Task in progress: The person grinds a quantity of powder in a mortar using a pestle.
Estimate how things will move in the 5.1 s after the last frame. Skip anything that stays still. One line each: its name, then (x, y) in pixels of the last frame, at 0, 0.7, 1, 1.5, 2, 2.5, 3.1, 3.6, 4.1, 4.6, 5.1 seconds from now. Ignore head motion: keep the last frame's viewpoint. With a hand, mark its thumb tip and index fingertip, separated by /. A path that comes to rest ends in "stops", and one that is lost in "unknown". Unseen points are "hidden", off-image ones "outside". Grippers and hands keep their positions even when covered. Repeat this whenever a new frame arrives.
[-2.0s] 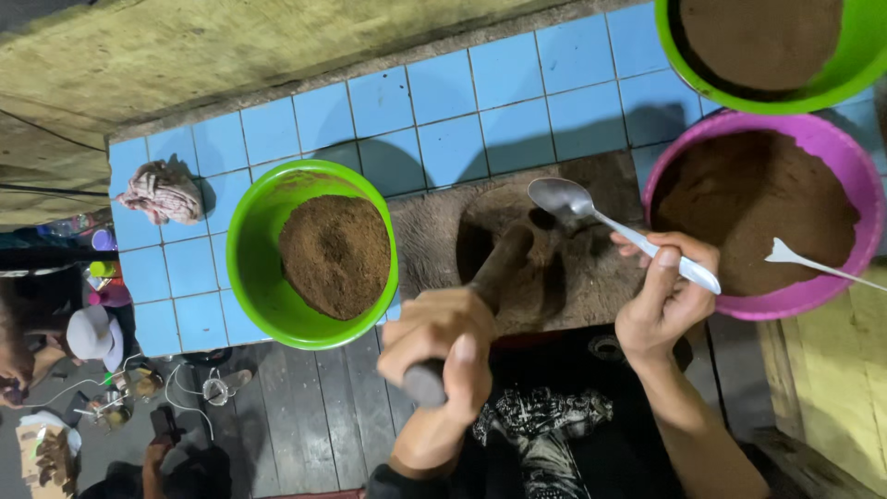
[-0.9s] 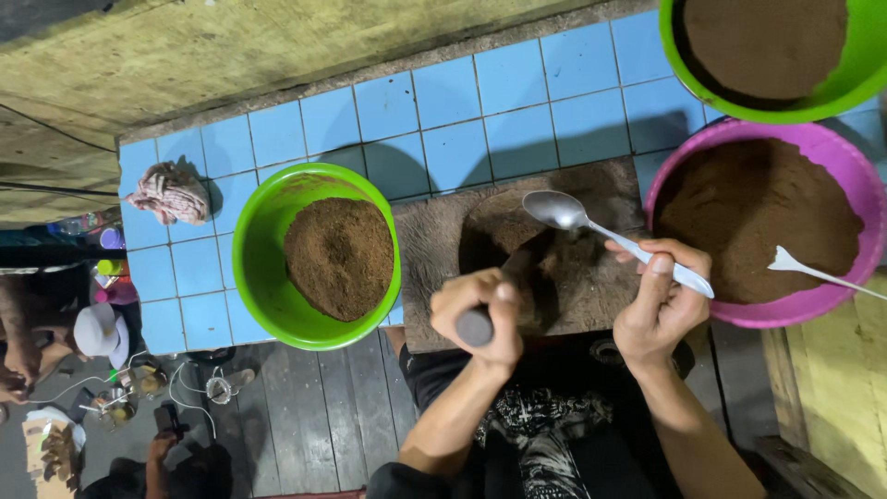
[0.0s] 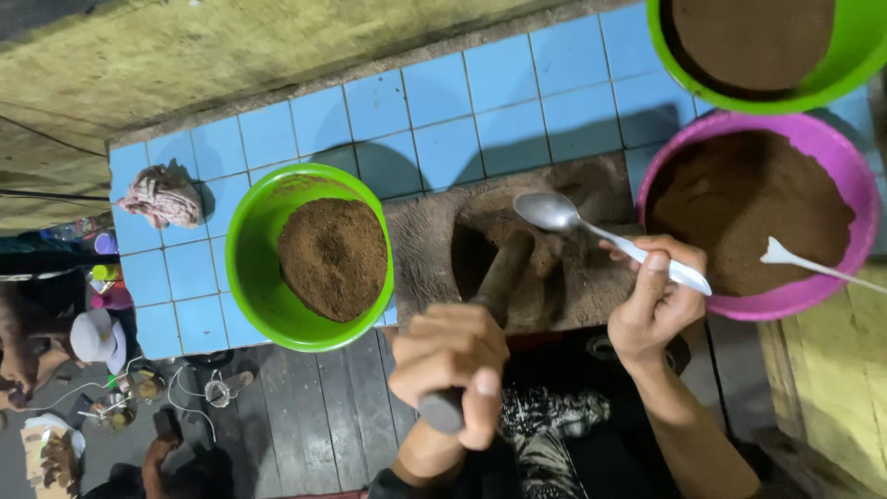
dark cylindrical pestle: (489, 305) (481, 293) (503, 298) (516, 288) (489, 297) (502, 282) (484, 278) (497, 287) (493, 285) (494, 288) (475, 281)
metal spoon: (611, 238) (607, 232) (608, 238) (605, 239) (602, 238) (602, 238) (593, 238) (593, 238) (594, 240) (592, 237) (589, 234)
left hand: (495, 363)/(482, 391) (490, 327)/(487, 357) (528, 319)/(521, 349) (539, 300)/(538, 326) (487, 346)/(499, 366) (522, 310)/(509, 338) (496, 298)/(491, 327) (512, 311)/(516, 340) (511, 294)/(513, 327) (508, 308)/(502, 342) (473, 292)/(480, 329)
right hand: (657, 256)/(641, 246) (649, 243)/(627, 239) (651, 248)/(626, 248) (650, 250)/(626, 247) (645, 246)/(625, 243) (645, 248)/(623, 247) (637, 247)/(616, 247) (636, 244)/(615, 244) (634, 246)/(612, 244) (629, 243)/(611, 241) (630, 240)/(612, 237)

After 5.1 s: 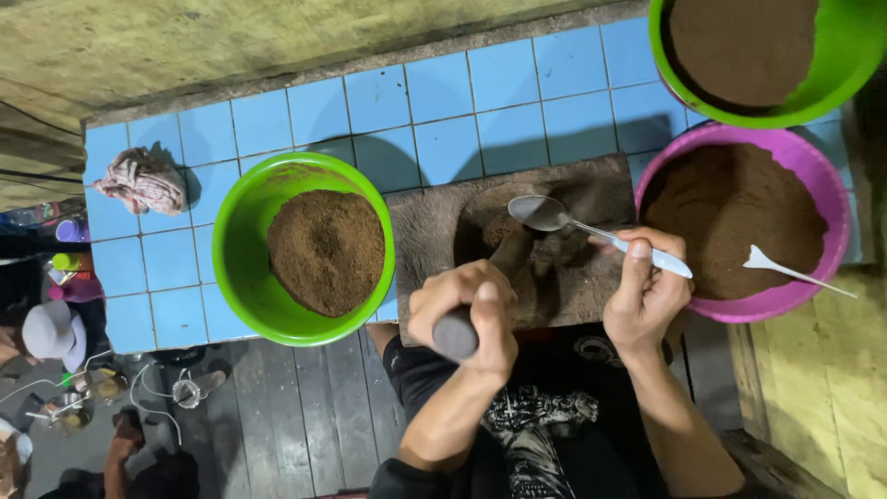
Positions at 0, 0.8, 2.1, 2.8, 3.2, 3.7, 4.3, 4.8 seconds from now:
dark cylindrical pestle: (496, 270) (492, 270) (498, 279) (498, 272) (489, 280) (494, 280) (509, 284) (513, 286)
left hand: (495, 280)/(498, 319) (509, 288)/(500, 329) (488, 298)/(497, 335) (504, 266)/(510, 300) (491, 288)/(494, 324) (491, 282)/(489, 316) (512, 297)/(509, 332) (528, 286)/(529, 316)

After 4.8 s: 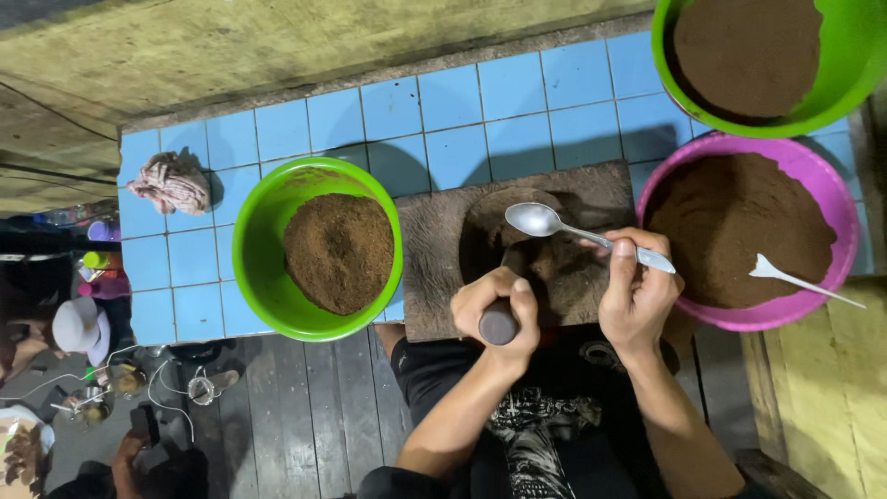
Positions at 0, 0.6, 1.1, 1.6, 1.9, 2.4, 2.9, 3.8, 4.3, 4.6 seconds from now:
dark cylindrical pestle: (509, 277) (490, 259) (493, 270) (495, 262) (500, 280) (519, 264) (480, 268) (505, 265) (506, 251) (507, 258)
left hand: (523, 277)/(524, 307) (514, 266)/(499, 299) (492, 275)/(500, 313) (508, 258)/(500, 294) (509, 282)/(505, 317) (526, 270)/(521, 306) (484, 266)/(483, 308) (505, 257)/(503, 294) (506, 232)/(512, 256) (514, 251)/(509, 281)
right hand: (619, 238)/(601, 237) (621, 235)/(604, 236) (634, 236)/(614, 232) (635, 237)/(614, 237) (625, 233)/(607, 232) (639, 235)/(619, 234) (631, 234)/(611, 232) (638, 234)/(619, 232) stops

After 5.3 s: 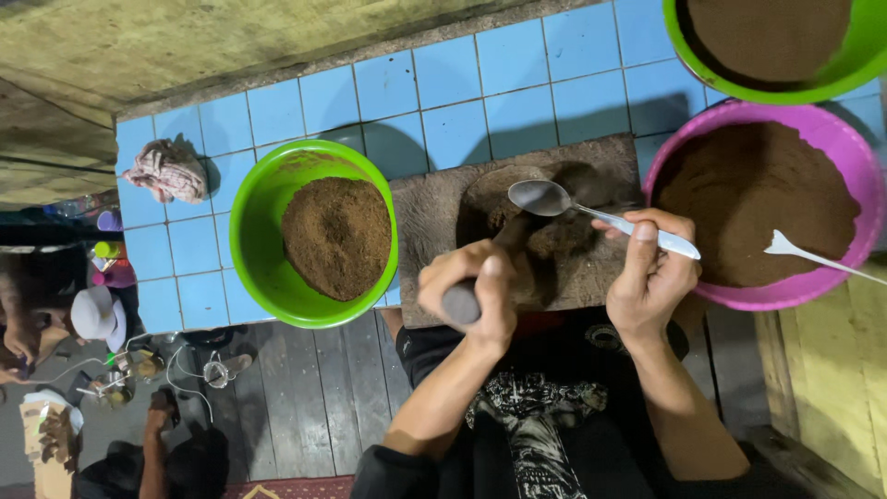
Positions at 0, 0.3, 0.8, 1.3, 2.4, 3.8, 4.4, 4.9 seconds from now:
dark cylindrical pestle: (499, 249) (516, 257) (488, 267) (480, 253) (475, 267) (492, 261) stops
left hand: (503, 256)/(507, 288) (533, 265)/(530, 298) (483, 299)/(493, 324) (477, 265)/(483, 301) (469, 266)/(470, 301) (487, 269)/(492, 291) (491, 271)/(496, 290) (494, 245)/(494, 281)
right hand: (647, 220)/(623, 219) (638, 221)/(620, 219) (640, 218)/(620, 215) (638, 218)/(616, 218) stops

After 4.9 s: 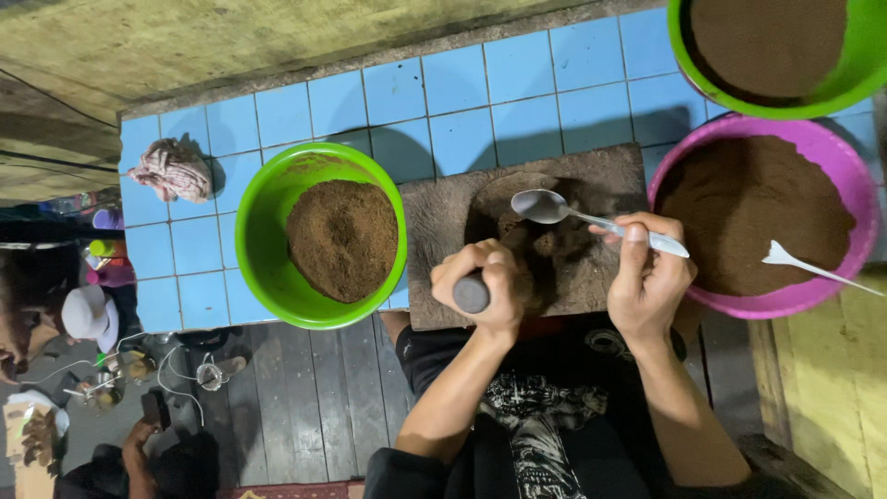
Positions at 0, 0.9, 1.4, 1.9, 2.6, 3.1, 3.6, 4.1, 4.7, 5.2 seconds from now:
dark cylindrical pestle: (500, 262) (497, 256) (511, 258) (522, 258) (501, 260) (501, 265) (517, 274) (498, 271) (505, 260) (514, 258)
left hand: (503, 247)/(502, 283) (501, 260)/(502, 302) (519, 253)/(512, 286) (541, 262)/(529, 296) (506, 260)/(504, 295) (517, 265)/(502, 300) (542, 283)/(526, 324) (502, 268)/(499, 308) (536, 285)/(514, 329) (513, 260)/(505, 291)

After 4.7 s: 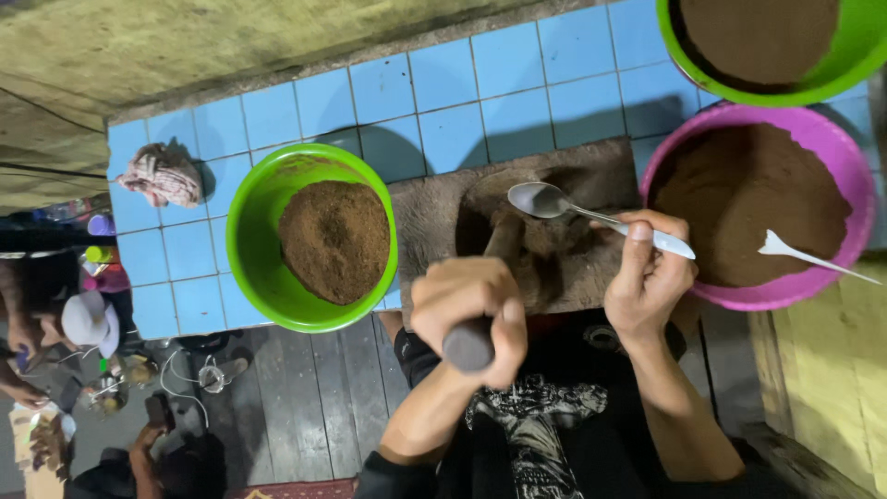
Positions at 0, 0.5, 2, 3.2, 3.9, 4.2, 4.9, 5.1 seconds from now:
dark cylindrical pestle: (493, 266) (505, 262) (439, 270) (404, 268) (405, 268) (403, 268) (410, 276) (439, 290)
metal spoon: (601, 218) (602, 219) (590, 226) (551, 268) (561, 268) (553, 268) (603, 219) (606, 206)
left hand: (524, 292)/(504, 336) (503, 264)/(496, 295) (332, 274)/(347, 302) (302, 268)/(316, 291) (300, 266)/(314, 292) (301, 267)/(314, 291) (341, 274)/(355, 299) (428, 312)/(427, 335)
right hand: (637, 221)/(619, 220) (643, 219)/(619, 223) (591, 230)/(586, 222) (561, 289)/(552, 278) (580, 268)/(571, 270) (569, 271)/(560, 269) (635, 223)/(614, 222) (649, 219)/(619, 211)

